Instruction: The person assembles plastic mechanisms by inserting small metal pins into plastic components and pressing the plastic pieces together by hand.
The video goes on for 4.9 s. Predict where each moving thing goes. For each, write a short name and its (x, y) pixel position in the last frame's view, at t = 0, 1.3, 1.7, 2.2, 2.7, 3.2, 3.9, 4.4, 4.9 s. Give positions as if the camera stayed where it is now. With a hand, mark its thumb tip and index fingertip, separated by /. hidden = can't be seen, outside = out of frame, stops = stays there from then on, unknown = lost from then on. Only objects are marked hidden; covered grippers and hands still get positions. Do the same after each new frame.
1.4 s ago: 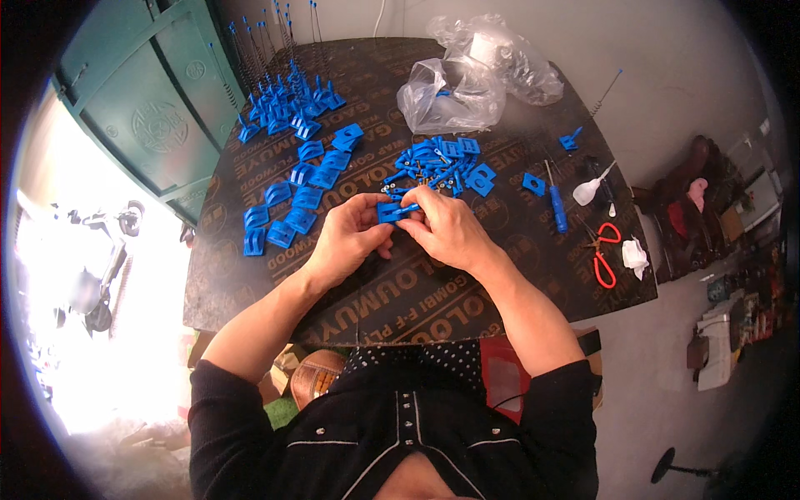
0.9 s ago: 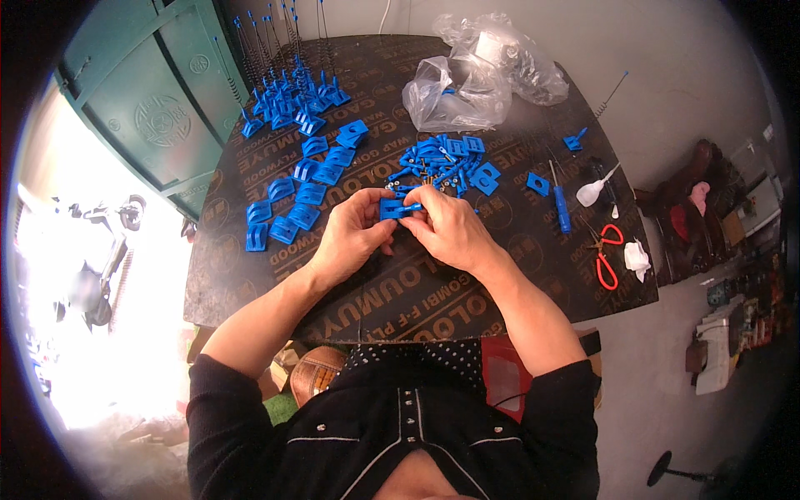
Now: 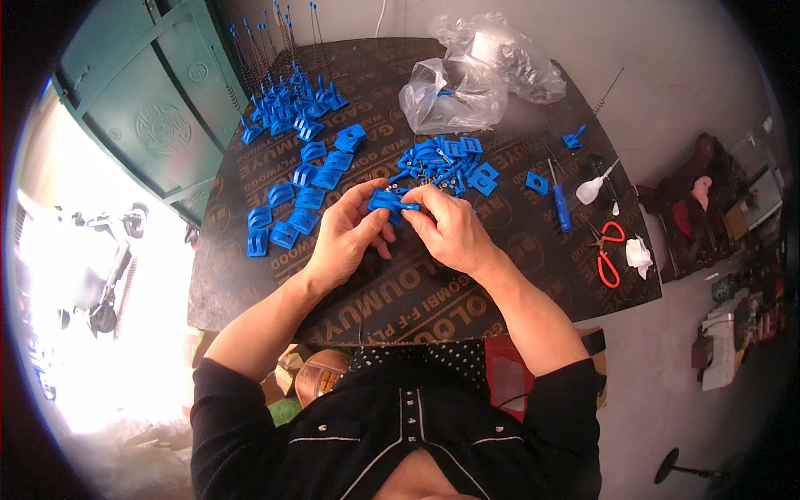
blue plastic base with stem: (389, 204) (398, 219) (396, 219) (398, 221) (399, 222) (396, 218) stops
left hand: (385, 211)/(387, 184) (388, 216)/(404, 198) (386, 213)/(406, 200) (387, 215)/(407, 204) (388, 217)/(407, 204) (385, 211)/(399, 199) unknown
right hand: (407, 212)/(411, 203) (409, 209)/(414, 205) (407, 206)/(415, 207) (407, 206)/(413, 205) (409, 206)/(413, 201) (411, 206)/(409, 200) (409, 208)/(410, 205) (431, 194)/(415, 190) (432, 194)/(419, 198)

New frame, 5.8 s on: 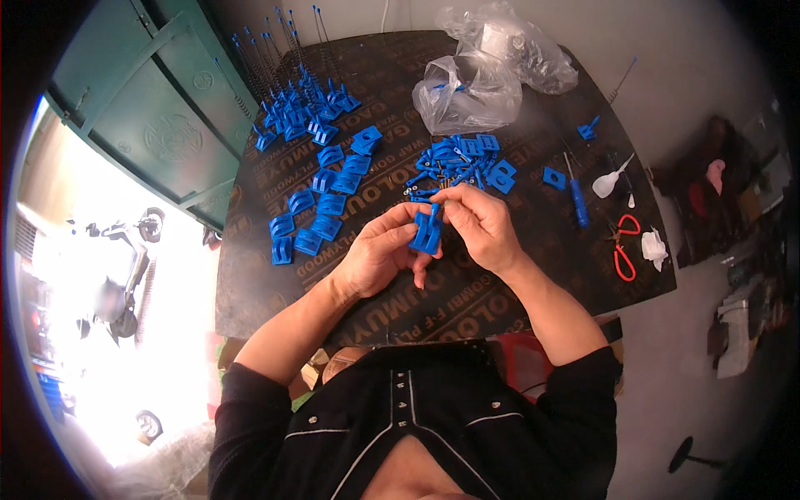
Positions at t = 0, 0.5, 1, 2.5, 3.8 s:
blue plastic base with stem: (428, 232) (425, 228) (417, 210) (431, 209) (421, 211)
left hand: (411, 223)/(433, 211) (417, 224)/(429, 208) (417, 226)/(416, 192) (430, 237)/(420, 216) (416, 224)/(426, 216)
right hand: (448, 202)/(439, 201) (435, 213)/(437, 204) (428, 220)/(431, 205) (441, 191)/(441, 215) (436, 207)/(440, 209)

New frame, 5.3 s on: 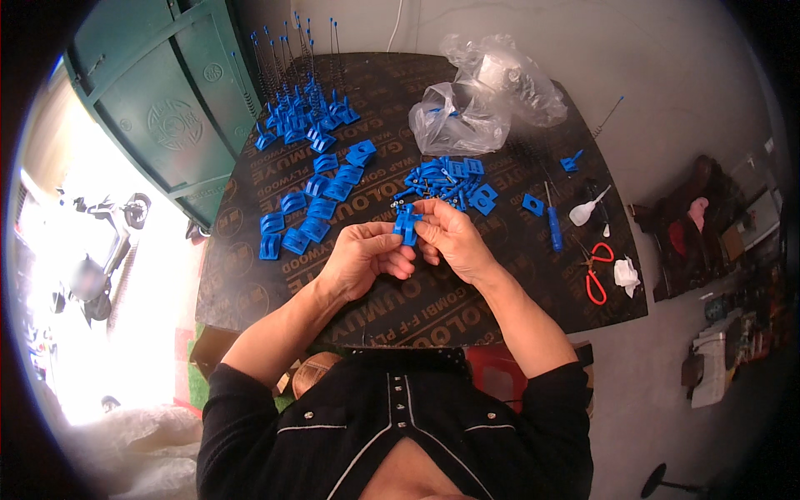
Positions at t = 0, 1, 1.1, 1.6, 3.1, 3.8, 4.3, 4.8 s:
blue plastic base with stem: (406, 225) (409, 236) (408, 235) (409, 235) (423, 242) (485, 270) (521, 283) (518, 283)
left hand: (395, 237)/(408, 234) (406, 247)/(412, 244) (404, 246)/(410, 243) (408, 244)/(414, 241) (426, 253)/(432, 253) (488, 282)/(492, 284) (465, 259)/(467, 251) (450, 285)/(450, 274)
right hand: (416, 222)/(409, 212) (412, 229)/(416, 224) (412, 229)/(415, 222) (415, 224)/(417, 220) (426, 245)/(438, 239) (493, 265)/(502, 264) (528, 276)/(536, 278) (525, 278)/(533, 280)

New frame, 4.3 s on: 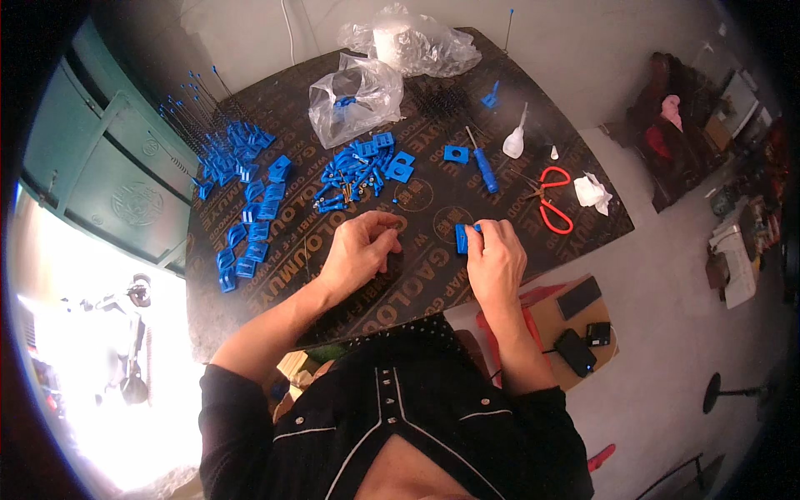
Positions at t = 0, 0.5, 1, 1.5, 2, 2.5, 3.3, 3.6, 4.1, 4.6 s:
blue plastic base with stem: (464, 237) (462, 239) (461, 240) (464, 240) (465, 241) (466, 242) (467, 245) (461, 240) (436, 250) (437, 252)
left hand: (393, 233)/(398, 224) (386, 263)/(385, 252) (371, 260)/(373, 246) (351, 231)/(338, 196) (317, 222)/(313, 203) (311, 216)/(311, 211) (315, 210)/(314, 207) (314, 216)/(313, 211) (309, 227)/(307, 220) (312, 215)/(312, 211)
right hand: (469, 228)/(479, 228) (467, 231)/(477, 230) (466, 232)/(478, 230) (471, 231)/(479, 231) (473, 232)/(481, 229) (473, 234)/(481, 232) (474, 236)/(482, 234) (472, 233)/(477, 233) (445, 244)/(452, 242) (445, 246)/(452, 243)

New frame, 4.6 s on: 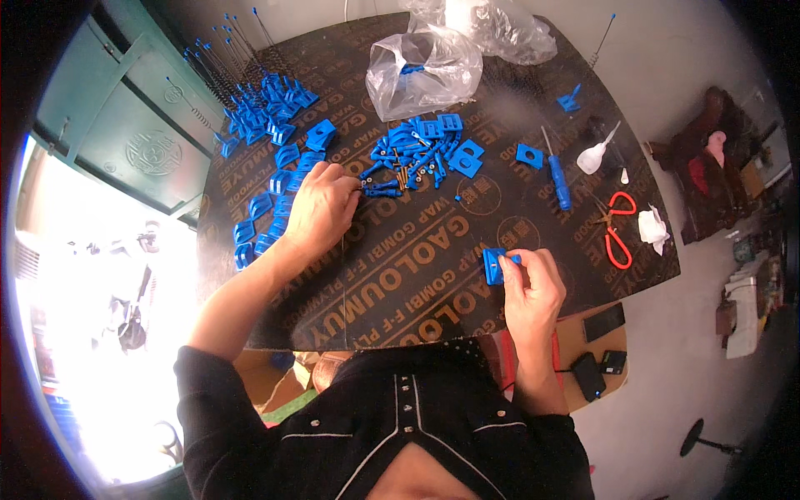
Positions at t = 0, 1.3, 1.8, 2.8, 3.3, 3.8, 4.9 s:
blue plastic base with stem: (495, 265) hidden (492, 268) (474, 262) (412, 261) (392, 275) (388, 272)
left hand: (354, 195)/(355, 190) (359, 204)/(358, 202) (359, 199)/(357, 198) (360, 218)/(352, 216) (372, 276)/(366, 269) (383, 285)/(373, 278) (381, 281)/(376, 274)

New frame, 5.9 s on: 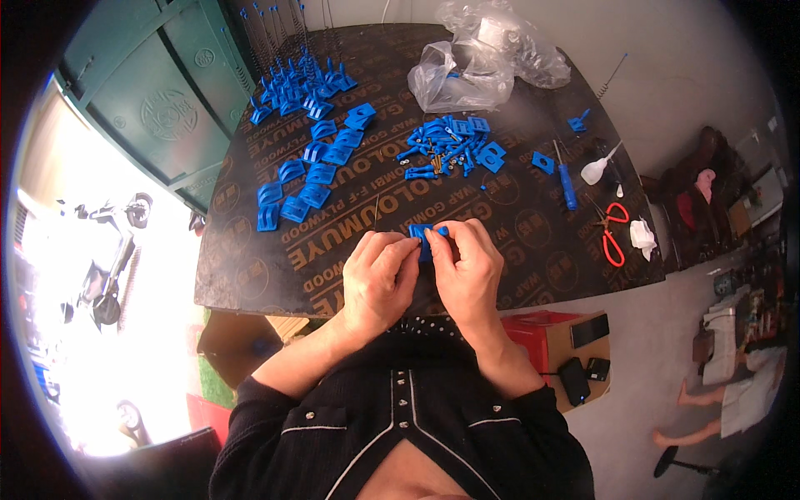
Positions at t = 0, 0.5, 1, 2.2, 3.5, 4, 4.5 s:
left hand: (413, 253)/(414, 242) (422, 257)/(418, 237) (422, 253)/(416, 232) (416, 246)/(420, 225) (417, 246)/(415, 219) (417, 250)/(413, 231) (417, 249)/(420, 232)

